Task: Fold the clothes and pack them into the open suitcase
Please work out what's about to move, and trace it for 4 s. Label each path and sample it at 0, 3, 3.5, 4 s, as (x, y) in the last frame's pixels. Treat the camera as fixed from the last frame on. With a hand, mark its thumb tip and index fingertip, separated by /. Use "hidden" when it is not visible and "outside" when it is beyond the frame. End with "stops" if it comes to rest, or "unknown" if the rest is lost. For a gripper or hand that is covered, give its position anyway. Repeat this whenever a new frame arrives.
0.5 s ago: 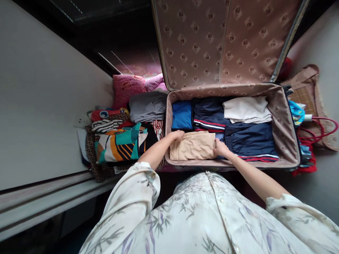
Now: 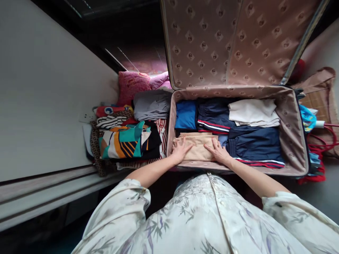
beige folded shorts: (197, 147) (162, 181) stops
light gray shorts: (152, 104) (184, 117) (193, 129) (200, 137)
left hand: (185, 154)/(193, 145) (173, 125)/(172, 116) unknown
right hand: (213, 160)/(204, 145) (216, 112)/(209, 107) unknown

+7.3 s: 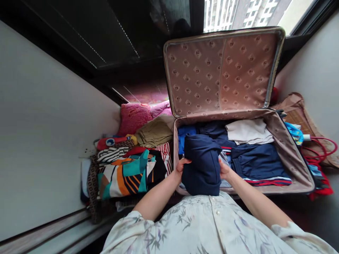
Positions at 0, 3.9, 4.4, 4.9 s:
plain navy shorts: (202, 164) (196, 136) stops
khaki elastic-waist shorts: (156, 132) (154, 136) (196, 173) (200, 167)
left hand: (191, 160)/(200, 162) (138, 143)/(139, 133) (195, 153)/(196, 143) (197, 184)/(207, 164)
right hand: (215, 160)/(207, 161) (200, 164)/(200, 154) (213, 183)/(209, 167) (218, 180)/(212, 164)

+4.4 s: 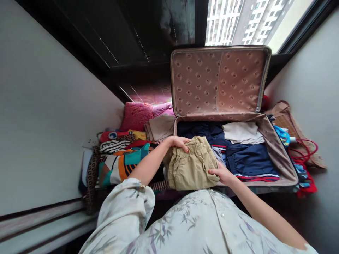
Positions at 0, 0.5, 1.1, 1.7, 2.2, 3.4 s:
plain navy shorts: (192, 130) (192, 130) (192, 130) (192, 125) (191, 133) (193, 143)
khaki elastic-waist shorts: (193, 164) (198, 161) (197, 162) (200, 166) stops
left hand: (193, 146)/(193, 138) (193, 177)/(203, 158) (206, 147)/(204, 145) (193, 128)/(191, 128) unknown
right hand: (208, 172)/(205, 159) (212, 175)/(207, 159) (208, 176)/(203, 169) (211, 157)/(208, 153) (195, 140)/(195, 133) (210, 155)/(209, 150)

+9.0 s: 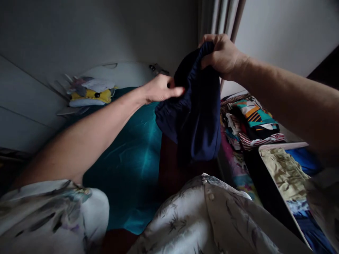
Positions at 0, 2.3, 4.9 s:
plain navy shorts: (195, 109) (213, 119) (203, 115)
left hand: (179, 90)/(175, 91) (190, 96)/(181, 90) (167, 69)/(159, 81)
right hand: (203, 69)/(202, 53) (256, 91)/(263, 85) (271, 68)/(276, 68)

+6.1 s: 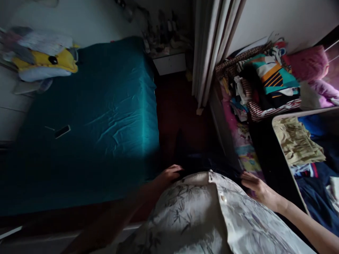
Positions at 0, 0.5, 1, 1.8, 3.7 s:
plain navy shorts: (207, 162) (208, 170) (211, 164) (224, 141) (227, 169)
left hand: (179, 183)/(182, 185) (182, 185)/(190, 188) unknown

